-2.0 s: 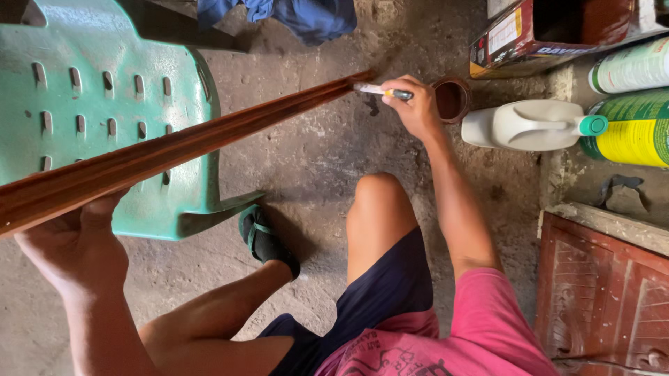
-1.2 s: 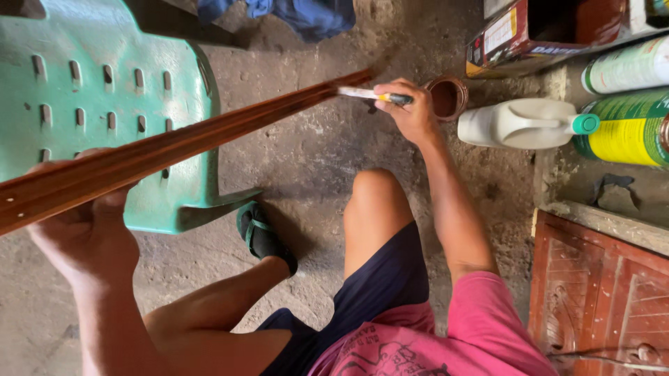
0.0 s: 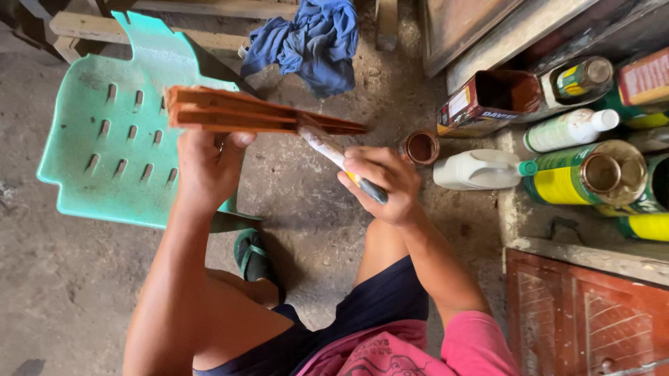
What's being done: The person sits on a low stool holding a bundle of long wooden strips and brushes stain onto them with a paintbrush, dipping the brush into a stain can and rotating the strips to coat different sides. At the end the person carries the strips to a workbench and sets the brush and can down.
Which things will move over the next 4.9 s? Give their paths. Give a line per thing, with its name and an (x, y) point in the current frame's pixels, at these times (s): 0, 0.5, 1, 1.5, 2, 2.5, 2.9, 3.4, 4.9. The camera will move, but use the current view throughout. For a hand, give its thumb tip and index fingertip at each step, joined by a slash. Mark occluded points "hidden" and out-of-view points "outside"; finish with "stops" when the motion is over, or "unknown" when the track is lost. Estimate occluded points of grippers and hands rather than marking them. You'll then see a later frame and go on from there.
long grooved wooden strip: (256, 116) (256, 106) (257, 103) (256, 109) (256, 110) (251, 119) (243, 121) (232, 115) (252, 168)
paintbrush: (340, 160) (327, 162) (323, 160) (301, 168) (277, 168) (267, 182) (323, 153) (350, 135) (399, 150)
left hand: (249, 132)/(237, 109) (246, 124)/(235, 106) (244, 118)/(230, 93) (242, 123)/(233, 107) (236, 125)/(237, 119) (229, 129)/(236, 108) (227, 126)/(219, 101) (208, 120)/(193, 96) (217, 172)/(224, 163)
right hand: (344, 176)/(356, 165) (331, 175)/(339, 167) (319, 170)/(327, 161) (303, 183)/(312, 175) (286, 190)/(298, 182) (274, 203)/(285, 192) (318, 164)/(324, 146) (353, 140)/(355, 130) (404, 159)/(408, 149)

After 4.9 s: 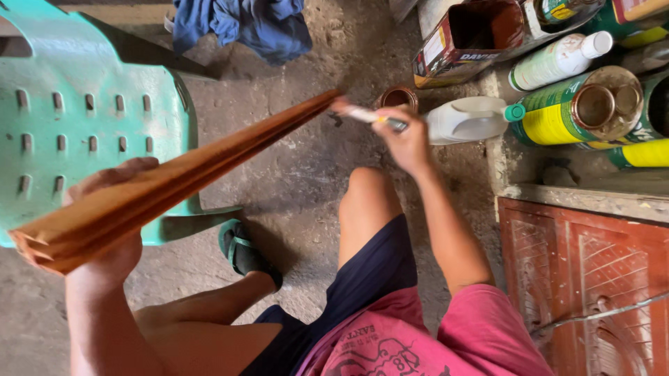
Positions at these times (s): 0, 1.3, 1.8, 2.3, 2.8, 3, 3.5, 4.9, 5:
long grooved wooden strip: (188, 174) (193, 194) (190, 193) (185, 185) (180, 176) (176, 175) (179, 176) (199, 187) (204, 191)
paintbrush: (368, 116) (398, 101) (397, 111) (424, 115) (386, 110) (354, 110) (342, 111) (337, 128) (335, 133)
left hand: (143, 188)/(151, 174) (168, 201)/(155, 191) (166, 197)/(168, 187) (154, 183)/(158, 175) (154, 179)/(151, 176) (151, 176)/(147, 175) (158, 179)/(152, 176) (171, 203)/(157, 183) (185, 208)/(169, 189)
right hand: (374, 125)/(377, 113) (392, 100)/(395, 93) (393, 112)/(397, 103) (424, 107)/(432, 108) (394, 116)/(397, 105) (361, 117)/(364, 105) (344, 118)/(347, 107) (337, 141)/(336, 127) (337, 143)/(334, 129)

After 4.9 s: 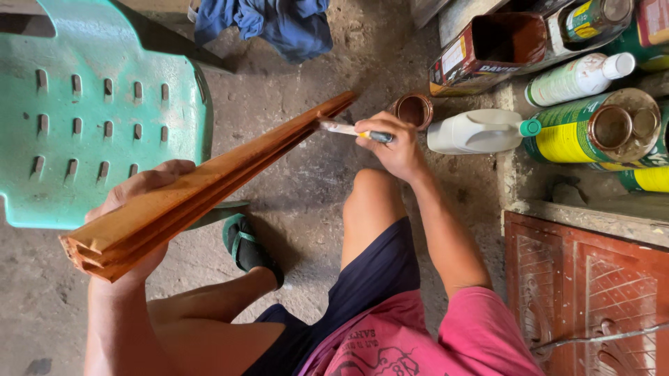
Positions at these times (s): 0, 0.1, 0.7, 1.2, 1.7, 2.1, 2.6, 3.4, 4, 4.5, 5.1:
long grooved wooden strip: (214, 182) (219, 187) (228, 187) (241, 183) (232, 165) (219, 145) (223, 146) (196, 145) (210, 177) (222, 191) (243, 191)
paintbrush: (353, 131) (351, 136) (340, 172) (331, 195) (311, 216) (293, 215) (248, 229) (359, 106) (358, 126) (357, 156) (346, 158)
left hand: (186, 196)/(173, 175) (199, 202)/(185, 182) (205, 205)/(202, 182) (221, 204)/(213, 184) (209, 173)/(211, 156) (195, 154)/(195, 133) (184, 161)/(177, 145) (154, 163)/(137, 154) (149, 196)/(149, 187) (190, 217)/(174, 200) (214, 221)/(198, 195)
right hand: (352, 144)/(352, 130) (352, 146)/(351, 132) (347, 193)/(348, 179) (337, 215)/(340, 201) (315, 236)/(321, 215) (310, 246)/(317, 225) (283, 265)/(283, 238) (359, 106)/(361, 96) (363, 131)/(364, 123) (364, 171)/(366, 159) (343, 173)/(345, 158)

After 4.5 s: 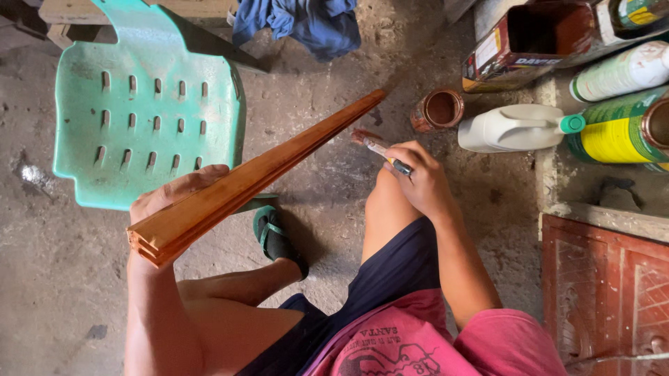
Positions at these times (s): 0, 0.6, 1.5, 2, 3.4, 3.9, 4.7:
long grooved wooden strip: (251, 178) (270, 178) (270, 183) (268, 155) (219, 123) (213, 132) (218, 112)
paintbrush: (380, 149) (369, 151) (360, 195) (315, 233) (401, 83) (356, 102) (378, 93)
left hand: (223, 200)/(210, 184) (243, 205)/(229, 180) (247, 201)/(237, 180) (243, 168)/(245, 149) (173, 142)/(153, 126) (173, 154)/(154, 142) (147, 138)/(101, 125)
right hand: (387, 164)/(389, 152) (366, 166)/(368, 150) (371, 210)/(376, 194) (336, 264)/(348, 254) (417, 87)/(419, 79) (374, 90)/(372, 91) (381, 88)/(381, 87)

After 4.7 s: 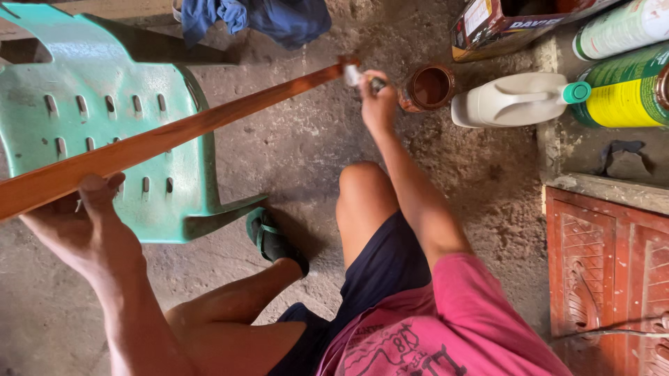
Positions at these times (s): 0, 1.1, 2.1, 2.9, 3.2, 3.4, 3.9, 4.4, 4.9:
long grooved wooden strip: (172, 136) (146, 132) (152, 135) (164, 146) (159, 153) (172, 166) (240, 211) (226, 220) (207, 168)
paintbrush: (359, 77) (286, 130) (403, 130) (349, 119) (270, 153) (272, 122) (345, 98) (367, 68) (335, 57)
left hand: (90, 184)/(35, 174) (91, 163)/(20, 149) (117, 167)/(87, 149) (115, 175)/(89, 153) (132, 175)/(100, 157) (123, 193)/(115, 180) (181, 275)/(179, 248) (178, 267)/(183, 245) (167, 178)/(150, 155)
right hand: (360, 72)/(361, 69) (313, 137)/(310, 125) (426, 136)/(423, 125) (366, 118)/(363, 110) (325, 177)/(320, 147) (318, 115)/(310, 104) (366, 65)/(362, 76) (355, 55)/(366, 55) (365, 13)/(356, 33)

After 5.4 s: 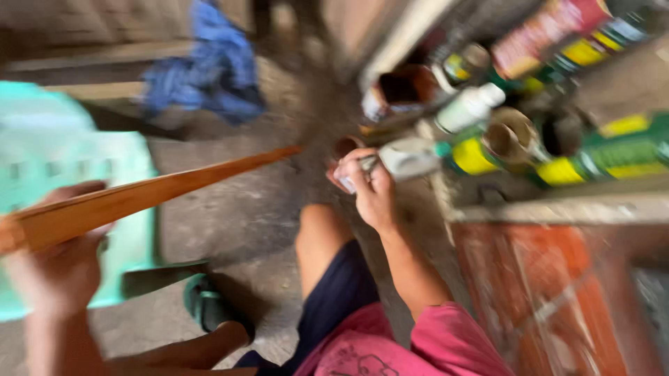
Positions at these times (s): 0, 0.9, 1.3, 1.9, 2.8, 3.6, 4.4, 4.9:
long grooved wooden strip: (152, 192) (185, 236) (213, 258) (197, 227) (187, 238) (183, 241) (197, 244) (191, 246)
paintbrush: (353, 170) (339, 181) (299, 182) (474, 174) (503, 186) (507, 181) (357, 132) (337, 153)
round metal can lid: (504, 141) (504, 141) (504, 141) (504, 141) (500, 138) (492, 132) (337, 151) (336, 151)
left hand: (97, 218)/(91, 198) (155, 272)/(143, 245) (170, 305)/(169, 278) (131, 281)/(151, 243) (139, 278)/(145, 250) (150, 266)/(133, 242) (182, 293)/(163, 256) (183, 294)/(159, 256)
right hand: (355, 166)/(350, 166) (334, 186)/(337, 180) (290, 187)/(293, 178) (462, 162)/(471, 163) (489, 130)/(492, 132) (480, 133)/(493, 131) (343, 140)/(354, 140) (328, 164)/(336, 150)

